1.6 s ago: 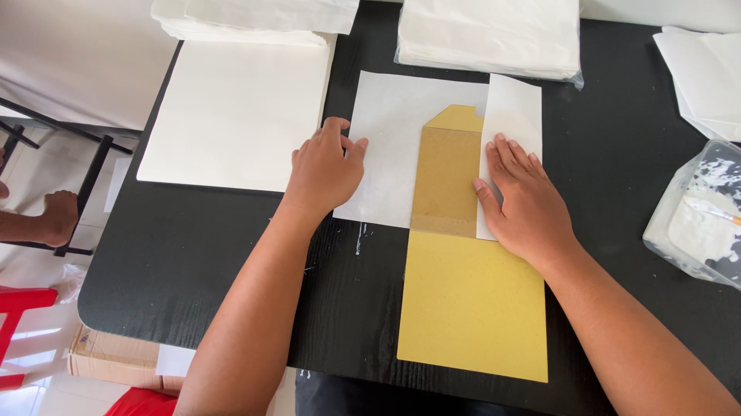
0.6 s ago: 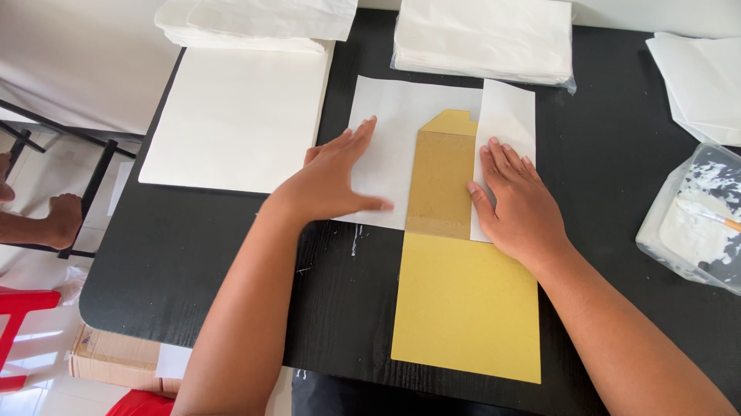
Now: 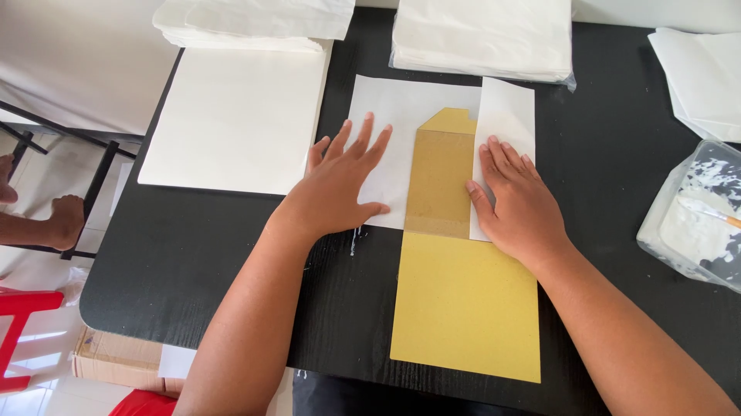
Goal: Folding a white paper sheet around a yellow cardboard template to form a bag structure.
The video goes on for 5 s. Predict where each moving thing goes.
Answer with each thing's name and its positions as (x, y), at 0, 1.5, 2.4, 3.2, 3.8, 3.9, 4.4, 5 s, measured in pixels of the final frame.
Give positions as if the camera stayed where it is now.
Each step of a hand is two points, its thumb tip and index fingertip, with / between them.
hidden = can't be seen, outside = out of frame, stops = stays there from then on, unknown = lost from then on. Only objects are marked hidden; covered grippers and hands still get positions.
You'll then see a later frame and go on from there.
white paper sheet: (411, 154) (409, 153) (409, 155) (410, 154) (410, 153) (410, 152) (411, 152) (444, 139)
left hand: (388, 215)/(388, 130) (311, 228)/(315, 208) (327, 206)/(324, 191) (333, 190)/(332, 196) (331, 197)/(327, 175) (331, 196)/(325, 174) (349, 189)/(372, 171) (432, 205)/(465, 161)

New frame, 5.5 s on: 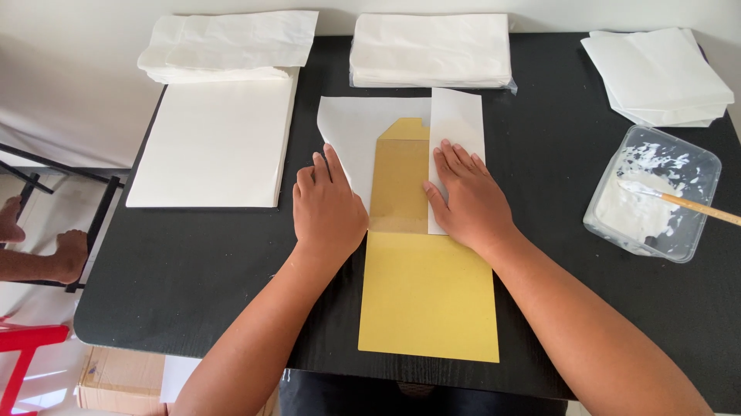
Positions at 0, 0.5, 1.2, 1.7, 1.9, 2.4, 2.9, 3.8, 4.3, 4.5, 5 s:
white paper sheet: (370, 156) (426, 148) (427, 157) (427, 157) (427, 157) (424, 156) (419, 161) (409, 193) (410, 176) (402, 158) (423, 159)
left hand: (346, 199)/(327, 153) (405, 218)/(422, 159) (453, 255)/(437, 188) (456, 269)/(435, 208) (455, 274)/(433, 212) (453, 273)/(433, 213) (453, 272)/(434, 214) (448, 269)/(430, 210) (445, 266)/(428, 206) (442, 265)/(430, 207) (410, 222)/(419, 206)
right hand: (426, 184)/(435, 155) (429, 185)/(435, 154) (442, 180)/(438, 148) (439, 172)/(442, 144) (437, 172)/(442, 144) (434, 173)/(441, 145) (436, 172)/(442, 141) (374, 147)/(374, 126) (369, 113)/(373, 89) (412, 152)/(398, 141) (432, 245)/(425, 224)

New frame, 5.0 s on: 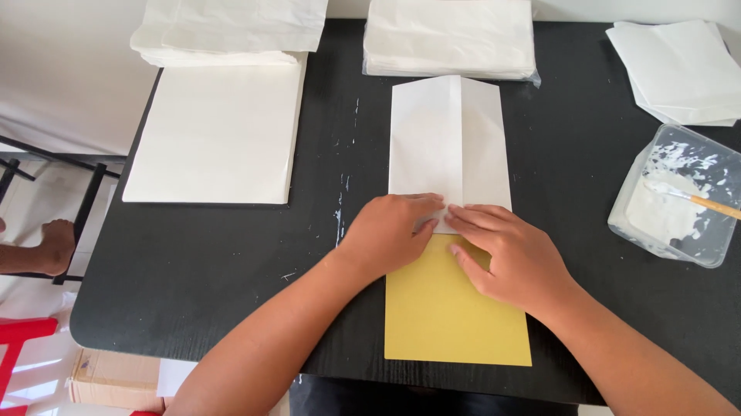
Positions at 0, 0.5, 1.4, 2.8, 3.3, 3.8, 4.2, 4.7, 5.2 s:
white paper sheet: (448, 156) (453, 155) (453, 154) (453, 156) (456, 165) (458, 196) (456, 194) (465, 197) (458, 201)
yellow cardboard template: (446, 266) (446, 266) (446, 266) (446, 266) (454, 268) (460, 308) stops
left hand: (433, 222)/(441, 205) (431, 213)/(430, 161) (417, 215)/(413, 159) (442, 173)/(436, 119) (451, 304)/(446, 228) (440, 295)/(437, 227) (426, 153)/(407, 103) (471, 223)/(475, 166) (475, 225)/(469, 178)
right hand: (457, 248)/(449, 225) (457, 255)/(451, 226) (458, 252)/(452, 226) (460, 254)/(452, 225) (460, 275)/(454, 237) (458, 317)/(455, 271) (457, 317)/(454, 272) (457, 316)/(455, 271) (469, 196)/(451, 163)

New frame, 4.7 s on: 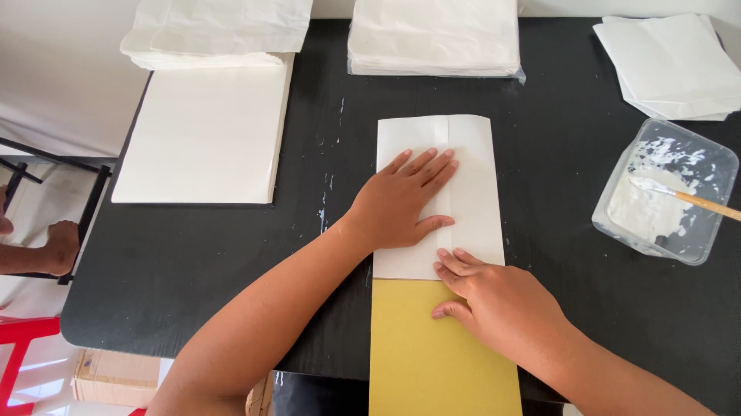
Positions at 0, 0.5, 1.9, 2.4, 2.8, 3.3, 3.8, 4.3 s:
white paper sheet: (446, 194) (436, 198) (430, 180) (439, 188) (443, 194) (440, 197) (437, 195) (438, 191)
left hand: (452, 220)/(456, 163) (454, 222)/(451, 175) (459, 262)/(465, 205) (453, 240)/(463, 188) (455, 206)/(455, 156) (443, 188)/(436, 130) (380, 289)/(388, 250) (375, 287)/(384, 250)
right hand: (436, 313)/(436, 268) (443, 193)/(427, 159) (454, 197)/(477, 220) (440, 283)/(449, 266) (438, 295)/(442, 253) (440, 291)/(440, 247) (444, 287)/(440, 250) (406, 304)/(390, 260)

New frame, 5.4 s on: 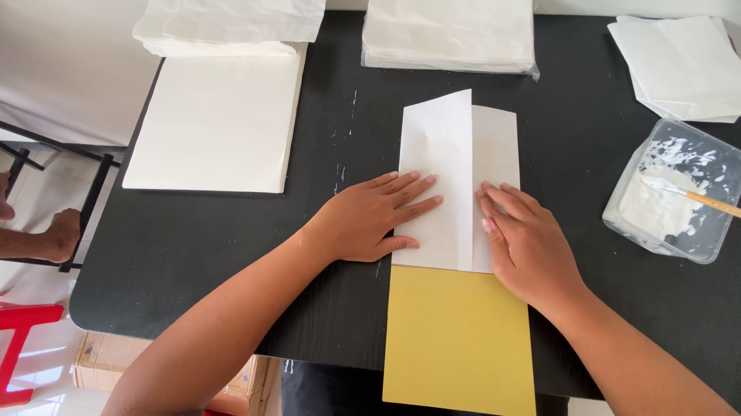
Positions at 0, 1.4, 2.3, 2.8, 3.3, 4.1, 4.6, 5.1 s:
white paper sheet: (457, 185) (460, 189) (464, 188) (460, 185) (462, 186) (464, 188) (492, 194) (492, 194)
wooden glue brush: (717, 203) (717, 203) (717, 203) (717, 203) (717, 203) (717, 203) (717, 203) outside
left hand: (421, 247)/(439, 201) (471, 177)/(482, 133) (402, 270)/(411, 204) (431, 148)/(420, 106) (407, 286)/(404, 209) (458, 359)/(441, 333) (500, 359)/(522, 303) (476, 342)/(480, 275)
right hand: (486, 223)/(479, 199) (453, 270)/(454, 244) (456, 271)/(457, 246) (455, 270)/(456, 244) (457, 272)/(458, 243) (502, 219)/(493, 224) (650, 229)/(621, 274) outside

